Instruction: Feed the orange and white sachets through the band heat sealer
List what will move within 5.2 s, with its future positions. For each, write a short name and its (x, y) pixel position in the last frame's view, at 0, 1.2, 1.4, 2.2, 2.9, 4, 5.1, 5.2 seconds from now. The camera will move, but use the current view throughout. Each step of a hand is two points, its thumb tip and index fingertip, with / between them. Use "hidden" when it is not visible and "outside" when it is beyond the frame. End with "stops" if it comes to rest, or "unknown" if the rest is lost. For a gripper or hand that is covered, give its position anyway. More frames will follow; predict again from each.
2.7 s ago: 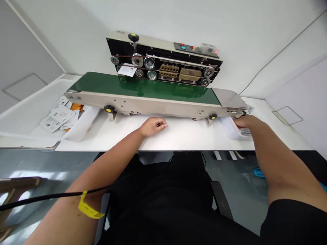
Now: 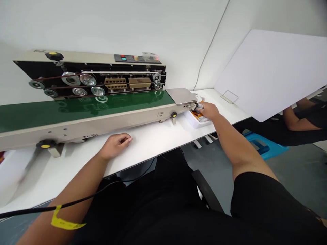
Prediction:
bunch of orange and white sachets: (199, 108) (202, 104) (208, 102) (180, 118) (131, 145) (116, 151) stops
white sachet: hidden hidden hidden hidden hidden (134, 143) (148, 93) (145, 93)
left hand: (132, 139)/(130, 143) (132, 139)/(130, 143) (132, 139)/(130, 143) (130, 138)/(130, 138) (135, 150)/(137, 137) (127, 141)/(130, 135) (129, 142)/(129, 138) (129, 142)/(129, 138)
right hand: (198, 109)/(197, 106) (203, 103)/(202, 103) (212, 98)/(212, 100) unknown

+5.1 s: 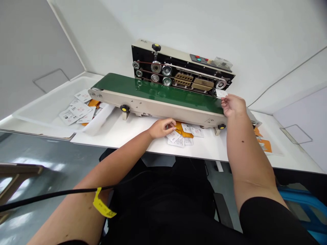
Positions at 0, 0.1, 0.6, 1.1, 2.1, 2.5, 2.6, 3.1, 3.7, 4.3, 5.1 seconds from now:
white sachet: (221, 94) (218, 93) (137, 74) (137, 74) (137, 74) (137, 74) (137, 74) (137, 74) hidden hidden hidden
orange sachet: hidden hidden hidden hidden (185, 126) (181, 134) (181, 136) (183, 139) (184, 131) (182, 126) (186, 128)
left hand: (176, 129)/(175, 126) (176, 129)/(176, 127) (175, 140)/(180, 130) (174, 135)/(181, 128) (175, 125)/(175, 124) (178, 131)/(182, 123) (178, 132)/(182, 126) (178, 136)/(180, 132) (179, 131)/(177, 127) (178, 129)/(180, 118) (179, 131)/(179, 123)
right hand: (225, 97)/(229, 94) (221, 97)/(225, 94) (215, 97)/(217, 91) (178, 139)/(176, 129) (184, 130)/(184, 123) (180, 131)/(178, 130) (180, 133)/(178, 132) (181, 134)/(178, 136) (182, 130)/(180, 126) (179, 131)/(177, 131) (185, 129)/(186, 128)

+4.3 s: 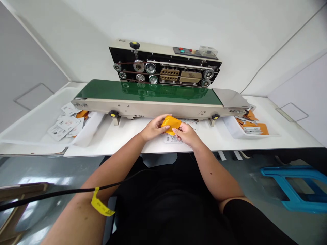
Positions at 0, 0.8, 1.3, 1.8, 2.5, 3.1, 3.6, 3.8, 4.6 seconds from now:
orange sachet: (171, 125) (174, 126) (174, 133) (224, 81) (149, 79) stops
orange sachet: hidden hidden hidden hidden (176, 125) (176, 125) (173, 125) (173, 126) (172, 134)
left hand: (170, 128)/(171, 115) (171, 129)/(171, 120) (171, 128)/(168, 124) (169, 125)/(167, 121) (171, 135)/(173, 125) (169, 131)/(174, 127) (166, 125)/(170, 123) (167, 125)/(170, 121) (171, 130)/(172, 125)
right hand: (172, 129)/(171, 128) (178, 126)/(179, 124) (178, 129)/(180, 130) (228, 86)/(231, 85) (204, 88)/(202, 89) (175, 135)/(174, 134) (178, 125)/(174, 125) (180, 122)/(178, 122) (174, 127)/(174, 129)

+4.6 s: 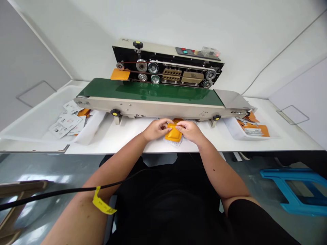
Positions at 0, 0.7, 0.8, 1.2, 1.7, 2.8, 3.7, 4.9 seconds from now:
orange sachet: (174, 133) (174, 128) (174, 128) (184, 130) (220, 83) (176, 81) stops
white sachet: hidden hidden hidden hidden (173, 140) (174, 140) (177, 125) (185, 117)
left hand: (173, 129)/(173, 124) (171, 126)/(171, 121) (171, 126)/(171, 121) (173, 131)/(170, 125) (170, 127)/(169, 121) (171, 135)/(175, 127) (169, 123)/(169, 124) (169, 123)/(167, 120)
right hand: (176, 127)/(175, 129) (177, 126)/(176, 121) (177, 126)/(176, 122) (186, 121)/(186, 121) (218, 87)/(223, 85) (173, 140)/(171, 133) (180, 128)/(178, 122) (194, 113)/(194, 112)

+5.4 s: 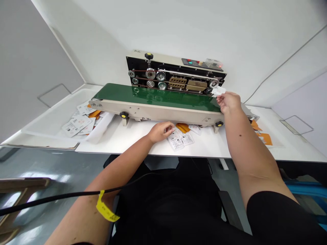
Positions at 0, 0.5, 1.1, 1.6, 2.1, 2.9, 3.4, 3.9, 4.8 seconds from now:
white sachet: (219, 91) (199, 90) (180, 88) (180, 88) (180, 88) (180, 88) (180, 88) hidden hidden
white sachet: (176, 144) (176, 144) (176, 136) (184, 128) (218, 92) (204, 91) (208, 91) (216, 90) (105, 87)
left hand: (173, 131)/(173, 129) (174, 133)/(174, 131) (176, 139)/(176, 131) (175, 130)/(173, 124) (174, 128)/(171, 123) (173, 128)/(172, 124) (172, 128)/(172, 125) (172, 128)/(172, 124) (175, 133)/(177, 125)
right hand: (218, 95)/(223, 92) (205, 91)/(206, 90) (176, 141)/(175, 131) (188, 128)/(186, 126) (218, 97)/(220, 95) (205, 96)/(208, 93) (210, 97)/(213, 95) (216, 94)/(221, 92) (177, 139)/(178, 127)

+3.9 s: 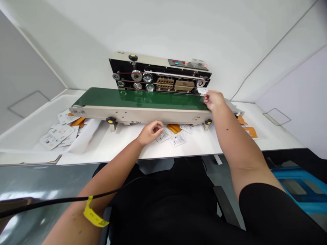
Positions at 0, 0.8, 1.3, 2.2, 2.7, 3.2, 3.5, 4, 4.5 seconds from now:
white sachet: (202, 91) (83, 95) (83, 95) (83, 95) (83, 95) (83, 95) (83, 95) hidden hidden
white sachet: (163, 136) (167, 133) (167, 130) (171, 139) (219, 90) (194, 90) (183, 91) stops
white sachet: (178, 140) (178, 140) (178, 140) (178, 140) (178, 140) (178, 140) (178, 140) (170, 139) (169, 139)
left hand: (163, 130)/(163, 127) (167, 135)/(169, 127) (163, 126)/(164, 126) (167, 135)/(168, 131) (165, 132)/(165, 129) (165, 132)/(165, 130) (165, 140)/(166, 133) (162, 135)/(162, 133) (161, 132)/(157, 131)
right hand: (203, 93)/(208, 91) (169, 141)/(169, 129) (175, 136)/(172, 129) (176, 135)/(174, 132) (220, 94)/(223, 89) (199, 90)/(201, 88) (192, 110)/(191, 106) (168, 140)/(163, 135) (167, 141)/(163, 137)

